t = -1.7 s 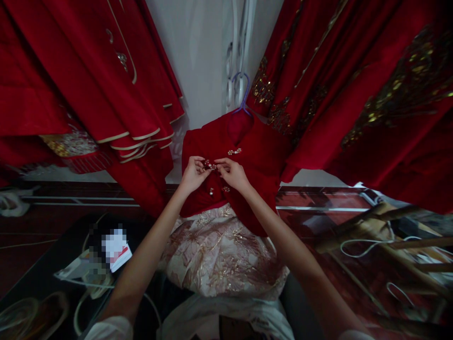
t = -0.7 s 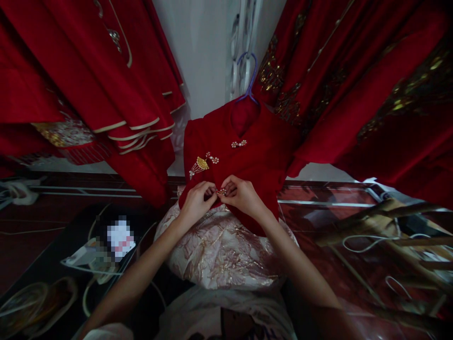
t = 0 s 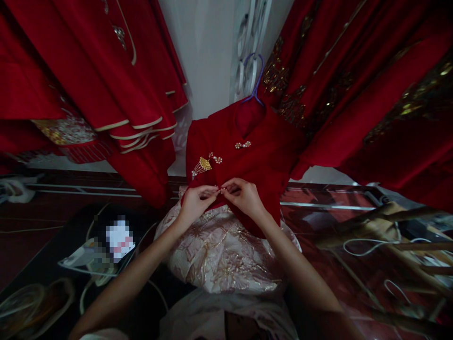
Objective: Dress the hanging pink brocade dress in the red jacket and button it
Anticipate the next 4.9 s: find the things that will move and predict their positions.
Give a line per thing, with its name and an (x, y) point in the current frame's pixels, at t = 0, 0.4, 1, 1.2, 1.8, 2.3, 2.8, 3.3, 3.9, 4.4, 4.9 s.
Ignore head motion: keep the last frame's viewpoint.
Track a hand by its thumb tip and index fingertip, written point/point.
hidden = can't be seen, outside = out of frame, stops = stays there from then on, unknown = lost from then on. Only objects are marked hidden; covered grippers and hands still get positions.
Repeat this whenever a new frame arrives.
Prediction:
red jacket with gold clasps: (237, 162) (238, 163) (239, 163) (239, 162) (238, 163) (240, 163) (241, 162) (243, 163) (246, 164) (252, 164) (249, 126)
left hand: (218, 195)/(218, 190) (217, 196)/(218, 190) (215, 194)/(215, 187) (210, 190)/(210, 184) (220, 195)/(218, 192) (214, 176)/(214, 172) (217, 160)/(217, 158) (242, 147)/(244, 141) (247, 146)/(244, 144) (247, 138)/(246, 138) (235, 128)/(231, 120)
right hand: (223, 191)/(221, 188) (224, 191)/(220, 189) (225, 190)/(222, 188) (243, 176)/(240, 176) (245, 177)/(242, 176) (249, 175)/(246, 175) (253, 175)/(249, 174) (256, 175)/(251, 174) (257, 175)/(251, 175) (255, 121)/(248, 116) (275, 123)/(288, 121)

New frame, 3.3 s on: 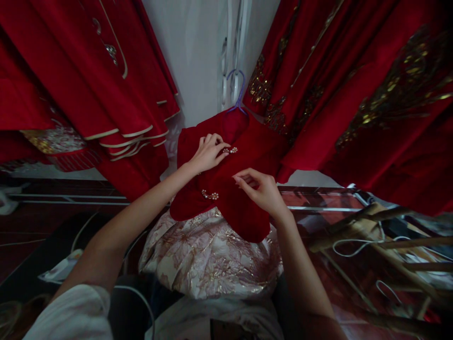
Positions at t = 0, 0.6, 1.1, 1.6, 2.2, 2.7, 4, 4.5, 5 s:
red jacket with gold clasps: (226, 168) (228, 170) (229, 170) (229, 135) (230, 143) (228, 155) stops
pink brocade dress: (211, 255) (211, 255) (211, 255) (211, 255) (218, 234) (217, 231) stops
left hand: (227, 154)/(230, 147) (233, 152)/(230, 151) (232, 145)/(232, 145) (221, 136)/(218, 128) (194, 132)/(194, 137) (181, 136)/(179, 144) (229, 165)/(228, 168) stops
right hand: (237, 179)/(234, 179) (238, 179)/(234, 179) (235, 130)/(231, 125) (257, 131)/(270, 129) (274, 127)/(272, 135) (284, 135)/(283, 138) (270, 158)/(272, 161) unknown

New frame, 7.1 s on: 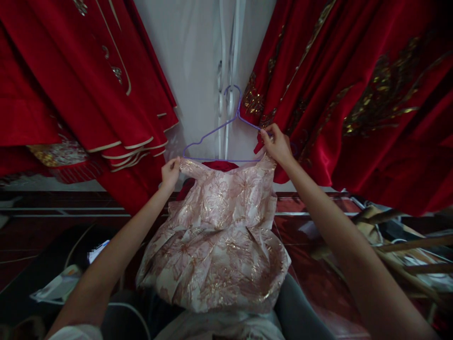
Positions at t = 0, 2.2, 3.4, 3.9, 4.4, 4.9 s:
red jacket with gold clasps: (221, 166) hidden (195, 164) (195, 163) (214, 150) (224, 150)
right hand: (262, 130)/(262, 132) (253, 130)/(254, 140) (256, 141)/(256, 137) (234, 158)/(238, 159) unknown

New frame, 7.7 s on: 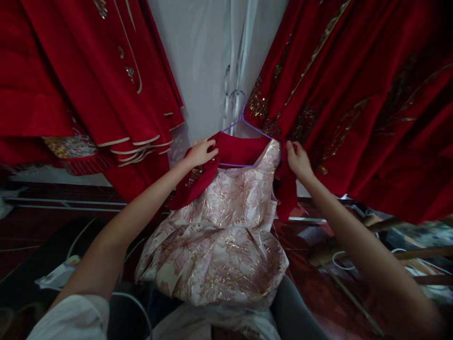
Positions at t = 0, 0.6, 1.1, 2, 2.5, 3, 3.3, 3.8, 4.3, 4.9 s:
red jacket with gold clasps: (232, 152) (233, 147) (233, 151) (231, 152) (231, 150) (232, 154) (233, 156) (231, 179) (230, 174) (227, 177)
left hand: (218, 151)/(214, 152) (207, 158)/(206, 152) (227, 163)/(228, 156) (230, 166)/(230, 164) (230, 165)/(232, 164) (210, 185)/(210, 178) (193, 195)/(194, 194) (225, 228)/(232, 203) (211, 200)/(213, 190) (221, 214)/(223, 197)
right hand: (284, 142)/(282, 149) (281, 155)/(282, 146) (235, 165)/(234, 158) (234, 161)/(234, 160) (233, 163)/(233, 157) (261, 187)/(259, 174) (276, 176)/(275, 182) (250, 187)/(249, 188) (240, 202)/(235, 191) (247, 174)/(247, 172)

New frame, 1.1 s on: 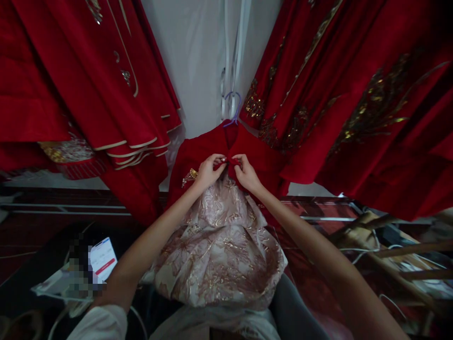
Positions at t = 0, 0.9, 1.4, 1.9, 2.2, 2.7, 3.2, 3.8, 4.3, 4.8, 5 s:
red jacket with gold clasps: (230, 151) (228, 153) (227, 150) (229, 154) (230, 157) (228, 179) (227, 175) (224, 178) (228, 175) stops
left hand: (225, 164)/(226, 156) (227, 167)/(227, 164) (228, 166)/(229, 164) (208, 186)/(208, 179) (191, 196)/(192, 195) (223, 228)/(230, 203) (209, 201)/(211, 191) (219, 215)/(221, 198) (212, 195)/(212, 195) (200, 175)/(199, 170) (202, 173)/(200, 169)
right hand: (232, 165)/(231, 158) (231, 162)/(231, 160) (230, 163)/(230, 157) (258, 187)/(256, 174) (273, 176)/(272, 182) (247, 187)/(246, 188) (238, 202)/(233, 191) (244, 174)/(244, 172) (210, 179)/(210, 171) (204, 176)/(206, 167) (204, 174)/(204, 170)

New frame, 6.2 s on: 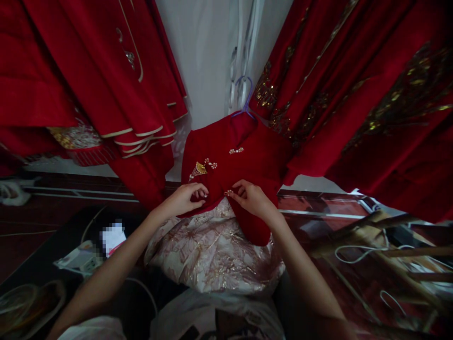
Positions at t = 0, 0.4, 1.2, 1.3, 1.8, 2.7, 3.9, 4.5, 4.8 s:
left hand: (205, 201)/(208, 196) (207, 194)/(209, 191) (210, 197)/(210, 192) (209, 196)/(210, 191) (208, 196)/(210, 192) (209, 197)/(210, 190) (209, 161)/(211, 158) (212, 162)/(210, 162) (220, 154)/(220, 152)
right hand: (232, 194)/(232, 189) (228, 199)/(230, 190) (214, 193)/(214, 189) (215, 193)/(214, 190) (214, 196)/(212, 191) (226, 184)/(224, 180) (231, 185)/(228, 183) stops

